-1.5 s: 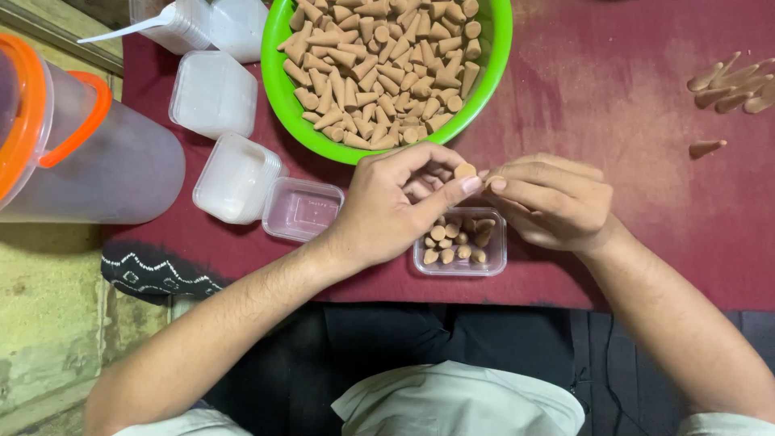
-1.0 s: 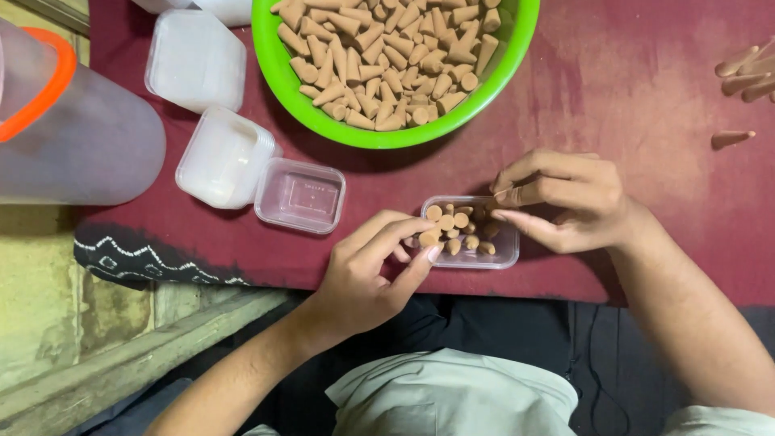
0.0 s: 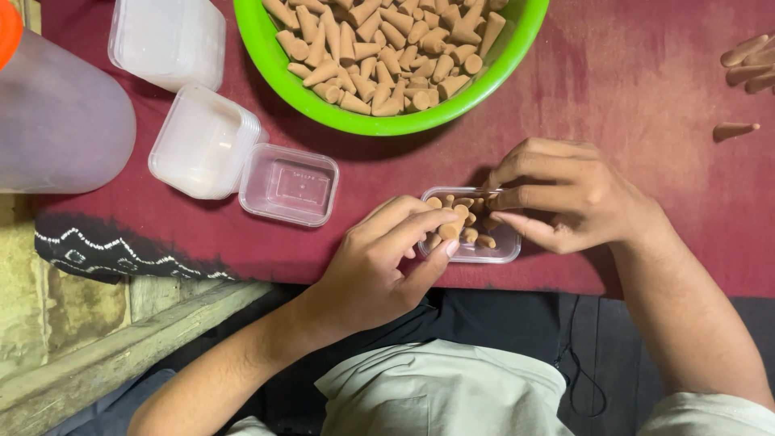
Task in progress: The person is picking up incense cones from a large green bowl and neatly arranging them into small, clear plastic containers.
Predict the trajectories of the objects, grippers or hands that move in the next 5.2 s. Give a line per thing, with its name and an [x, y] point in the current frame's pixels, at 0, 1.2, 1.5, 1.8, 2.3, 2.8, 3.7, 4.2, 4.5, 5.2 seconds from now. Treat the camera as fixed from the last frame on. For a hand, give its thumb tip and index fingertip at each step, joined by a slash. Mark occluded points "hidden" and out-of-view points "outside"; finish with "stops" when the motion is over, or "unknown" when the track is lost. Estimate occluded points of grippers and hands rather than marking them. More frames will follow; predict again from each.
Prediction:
left hand: [451, 241]/[457, 219] [427, 233]/[415, 255] [444, 235]/[423, 256] [460, 226]/[432, 227] [331, 24]/outside [342, 36]/outside [464, 185]/[495, 172] [461, 218]/[446, 187] [457, 218]/[449, 192] [459, 224]/[446, 198]
right hand: [495, 213]/[493, 205] [501, 197]/[495, 190] [502, 196]/[497, 190] [513, 184]/[504, 175] [531, 122]/[528, 118] [529, 127]/[527, 120] [507, 200]/[511, 180] [524, 197]/[524, 182] [522, 193]/[522, 177] [507, 204]/[509, 191]

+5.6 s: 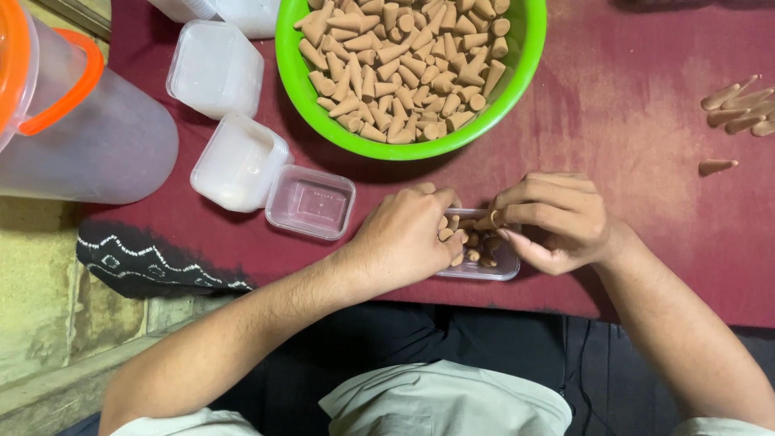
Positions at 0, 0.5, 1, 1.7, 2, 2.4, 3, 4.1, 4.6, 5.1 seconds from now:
left hand: [459, 238]/[451, 216] [459, 237]/[452, 214] [459, 238]/[451, 214] [464, 240]/[458, 189] [429, 236]/[460, 186] [473, 233]/[478, 172] [454, 233]/[449, 194] [387, 78]/[384, 59] [398, 77]/[387, 61] [413, 82]/[413, 70]
right hand: [495, 228]/[497, 223] [490, 235]/[486, 229] [488, 238]/[483, 235] [494, 231]/[484, 225] [491, 222]/[485, 210] [486, 229]/[483, 213] [488, 219]/[489, 216] [485, 236]/[474, 227] [508, 198]/[493, 192] [512, 190]/[497, 185]

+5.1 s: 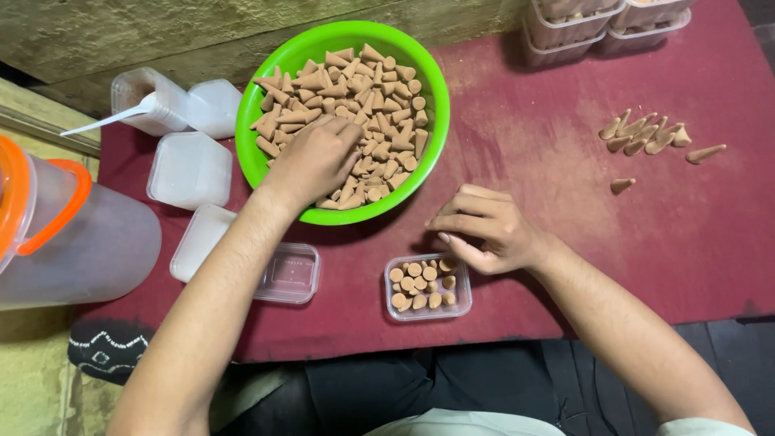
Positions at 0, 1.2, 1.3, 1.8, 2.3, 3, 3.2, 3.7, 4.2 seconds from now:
tan incense cone: hidden [434, 250] [436, 262] [431, 275] [431, 282] [400, 296] [398, 300] hidden hidden
tan incense cone: hidden [384, 255] [369, 270] [353, 283] [352, 281] [357, 285] [357, 289] [405, 284] hidden
left hand: [355, 155]/[353, 146] [398, 264]/[393, 238] [385, 279]/[380, 254] [361, 289]/[353, 267] [354, 287]/[355, 267] [366, 294]/[355, 280] [360, 295]/[353, 284] [413, 288]/[406, 268] [384, 289]/[377, 279]
right hand: [441, 235]/[430, 232] [442, 250]/[442, 244] [440, 264]/[444, 263] [435, 290]/[436, 279] [443, 291]/[445, 281] [413, 305]/[396, 300] [419, 302]/[398, 302] [421, 296]/[416, 279] [441, 278]/[434, 261]

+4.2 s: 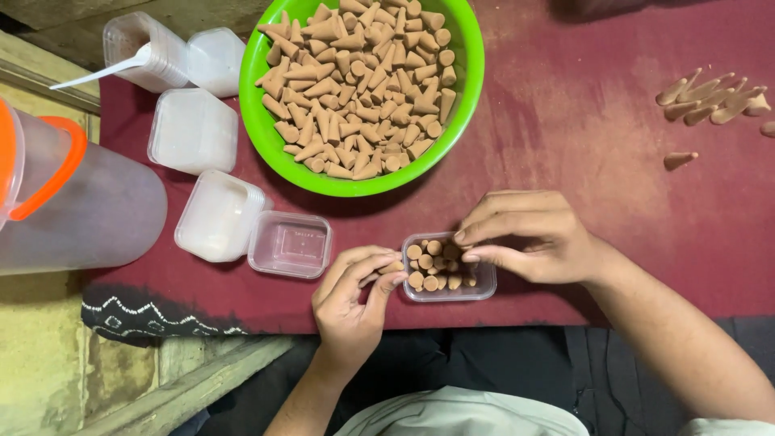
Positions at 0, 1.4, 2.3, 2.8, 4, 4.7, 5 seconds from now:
tan incense cone: [391, 266] [385, 257] [421, 252] hidden hidden hidden hidden
left hand: [401, 269]/[395, 258] [388, 257]/[379, 249] [401, 260]/[395, 256] [392, 253]/[402, 248] [399, 246]/[406, 244] stops
right hand: [466, 260]/[459, 242] [452, 256]/[445, 237] [450, 257]/[444, 244] [466, 239]/[450, 240] [492, 256]/[489, 261] [484, 272]/[486, 269] [479, 276]/[476, 271]

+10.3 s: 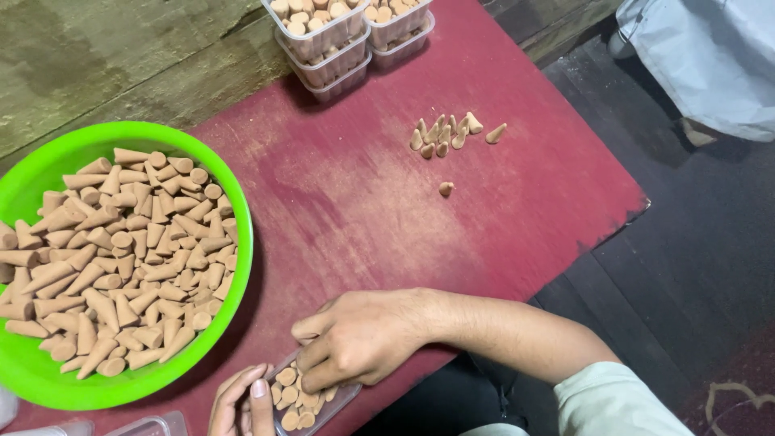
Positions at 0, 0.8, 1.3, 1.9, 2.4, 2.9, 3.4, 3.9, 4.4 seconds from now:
left hand: [262, 384]/[264, 370] [262, 384]/[267, 369] [262, 383]/[268, 368] [260, 382]/[270, 365] [252, 390]/[258, 373] [245, 398]/[253, 380] [169, 390]/[163, 378] [111, 337]/[93, 326] [119, 318]/[117, 306]
right hand: [320, 381]/[331, 376] [322, 371]/[329, 371] [322, 375]/[325, 370] [315, 383]/[328, 369] [315, 376]/[304, 365] [315, 381]/[299, 370] [307, 376]/[297, 380] stops

